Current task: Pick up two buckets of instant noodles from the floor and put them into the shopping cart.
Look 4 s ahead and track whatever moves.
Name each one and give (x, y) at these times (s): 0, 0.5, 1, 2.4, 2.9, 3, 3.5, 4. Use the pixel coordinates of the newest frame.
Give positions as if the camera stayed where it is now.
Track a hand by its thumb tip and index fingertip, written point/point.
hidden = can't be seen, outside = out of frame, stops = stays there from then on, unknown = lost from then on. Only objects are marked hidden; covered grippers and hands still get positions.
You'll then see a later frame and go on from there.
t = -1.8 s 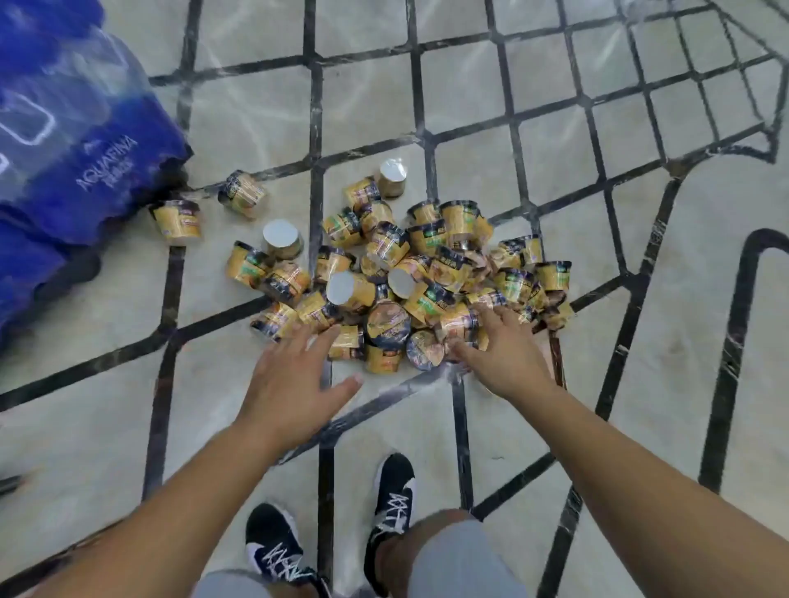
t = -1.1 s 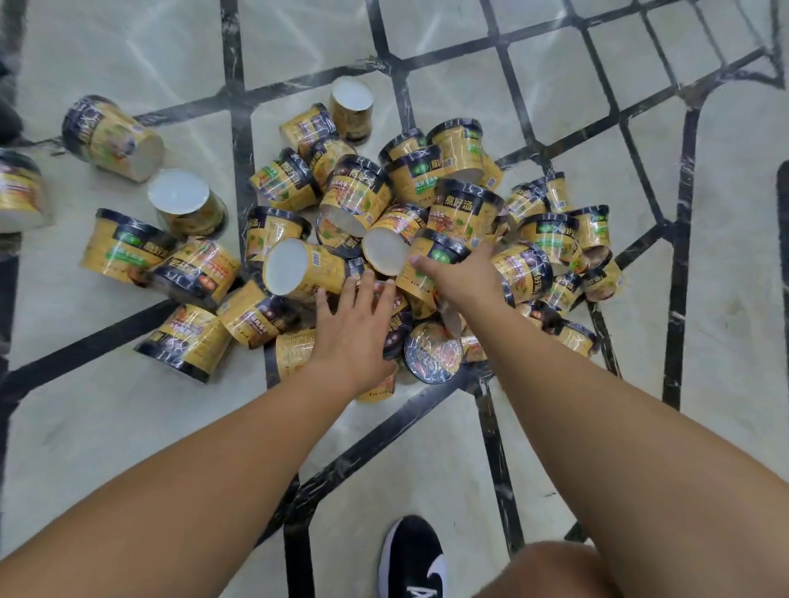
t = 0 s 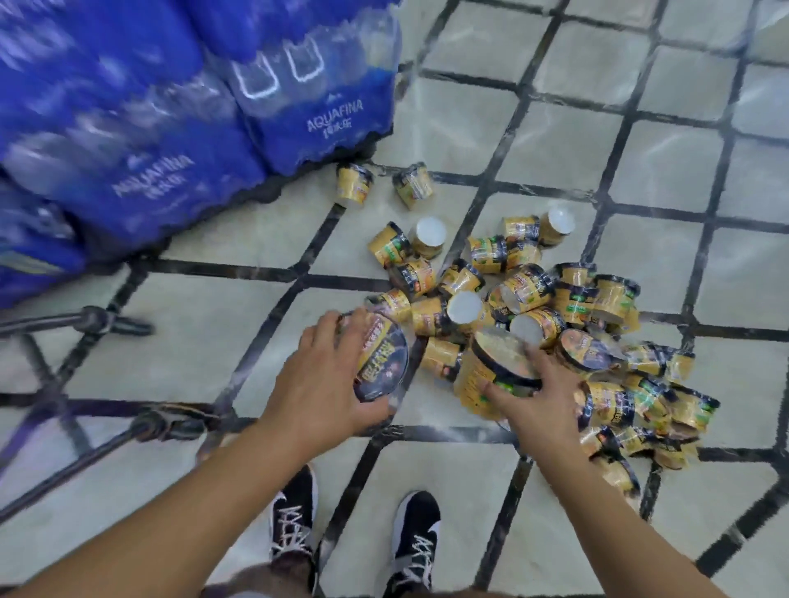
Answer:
yellow instant noodle bucket: (374, 358) hidden hidden outside hidden hidden hidden hidden
yellow instant noodle bucket: (493, 374) hidden outside outside hidden hidden hidden hidden

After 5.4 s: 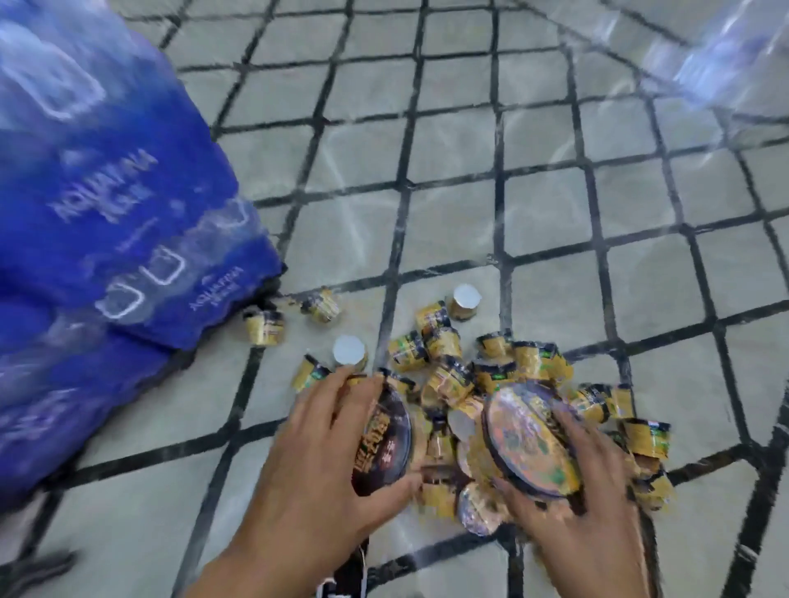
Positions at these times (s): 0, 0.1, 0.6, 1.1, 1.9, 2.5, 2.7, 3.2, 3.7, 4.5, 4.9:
yellow instant noodle bucket: (380, 438) (258, 445) hidden hidden hidden hidden hidden hidden hidden hidden hidden
yellow instant noodle bucket: (528, 441) (456, 426) hidden hidden outside hidden hidden hidden hidden hidden hidden
yellow instant noodle bucket: (446, 382) (446, 382) (446, 382) (446, 382) (446, 382) (446, 382) (446, 382) (446, 382) (458, 376) (452, 376) (278, 410)
yellow instant noodle bucket: (596, 446) (596, 446) (596, 446) (596, 446) (596, 446) (596, 446) (596, 446) (596, 446) (595, 443) (609, 447) (457, 434)
left hand: (428, 488)/(386, 372) (302, 507)/(247, 369) unknown
right hand: (485, 494)/(539, 413) (402, 506)/(458, 389) unknown

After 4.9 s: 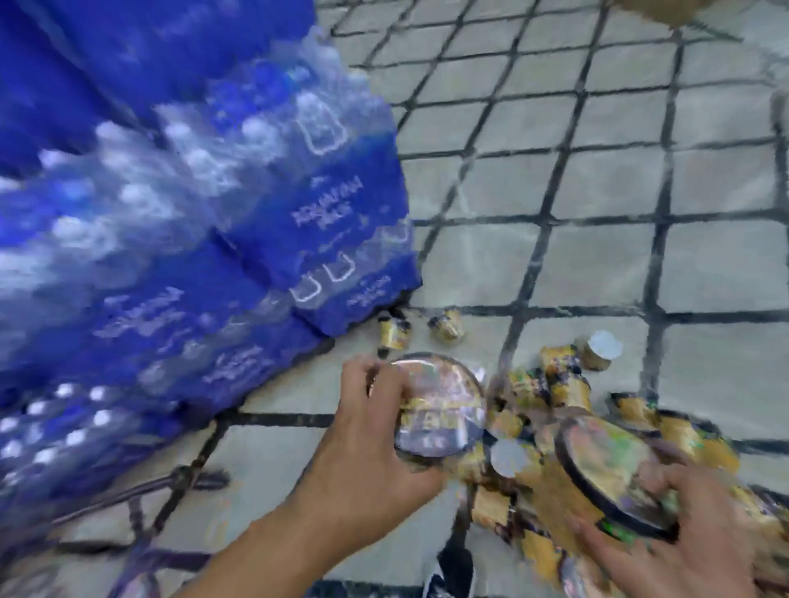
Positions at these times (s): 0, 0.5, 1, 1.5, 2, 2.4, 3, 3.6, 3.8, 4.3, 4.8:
yellow instant noodle bucket: (434, 407) hidden outside outside outside outside hidden hidden hidden hidden hidden
yellow instant noodle bucket: (604, 481) (130, 573) outside outside outside outside hidden hidden hidden hidden hidden

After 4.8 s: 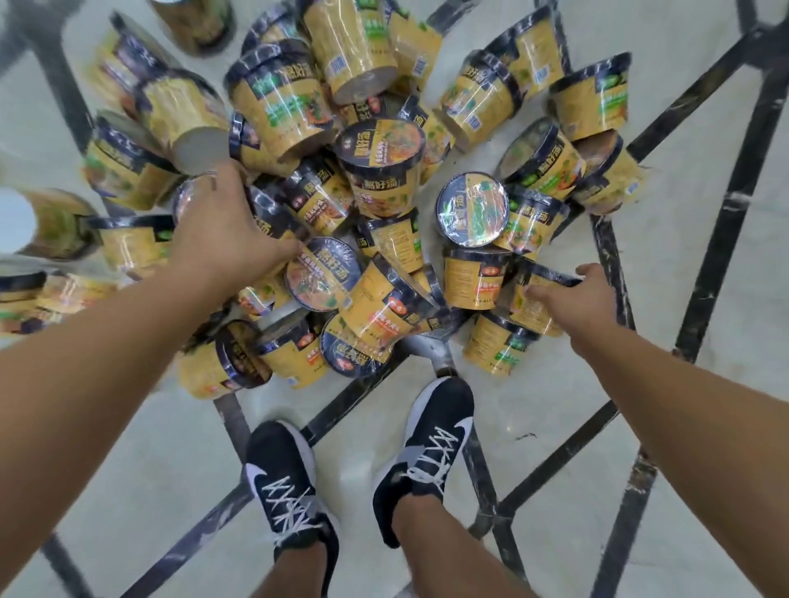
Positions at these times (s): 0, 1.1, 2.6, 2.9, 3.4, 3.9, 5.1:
yellow instant noodle bucket: (281, 101) (281, 101) (281, 101) (281, 101) (281, 101) (281, 101) outside
yellow instant noodle bucket: (381, 166) hidden hidden hidden hidden (377, 160) (314, 206)

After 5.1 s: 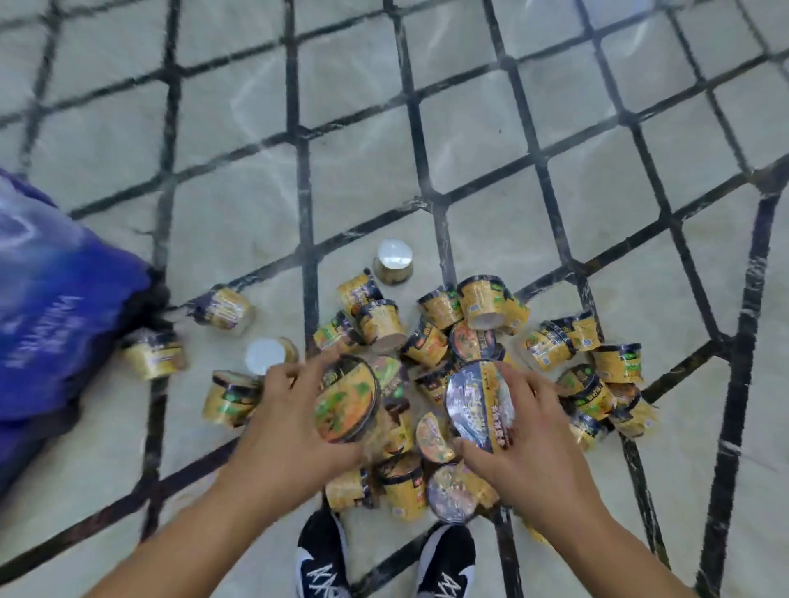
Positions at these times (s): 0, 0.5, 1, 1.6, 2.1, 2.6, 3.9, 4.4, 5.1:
yellow instant noodle bucket: (481, 407) outside hidden hidden hidden hidden hidden hidden hidden
yellow instant noodle bucket: (338, 334) (338, 334) (338, 334) (338, 334) (338, 334) (338, 334) (338, 334) (350, 332) outside
yellow instant noodle bucket: (481, 481) (481, 481) (481, 481) (481, 481) (481, 481) (481, 481) (481, 481) (473, 458) (97, 497)

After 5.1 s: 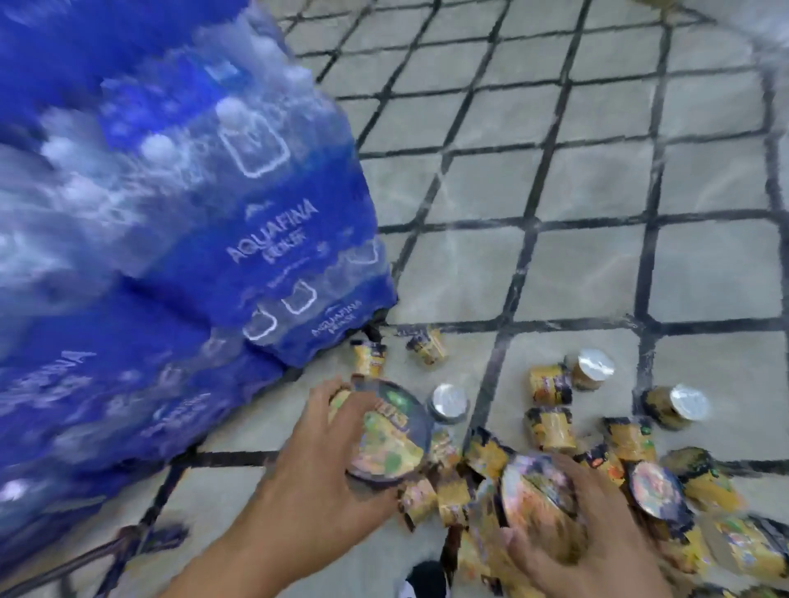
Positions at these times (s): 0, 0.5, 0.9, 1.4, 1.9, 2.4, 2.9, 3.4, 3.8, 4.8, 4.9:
yellow instant noodle bucket: (382, 432) hidden hidden outside hidden hidden hidden hidden hidden hidden hidden
yellow instant noodle bucket: (533, 512) hidden hidden outside outside hidden hidden hidden hidden hidden hidden
yellow instant noodle bucket: (545, 474) (545, 474) (545, 474) (545, 474) (545, 474) (545, 474) (545, 474) (545, 474) (561, 478) (475, 506) (399, 512)
yellow instant noodle bucket: (655, 491) (655, 491) (655, 491) (655, 491) (655, 491) (655, 491) (655, 491) (655, 491) (648, 480) (611, 566) (550, 564)

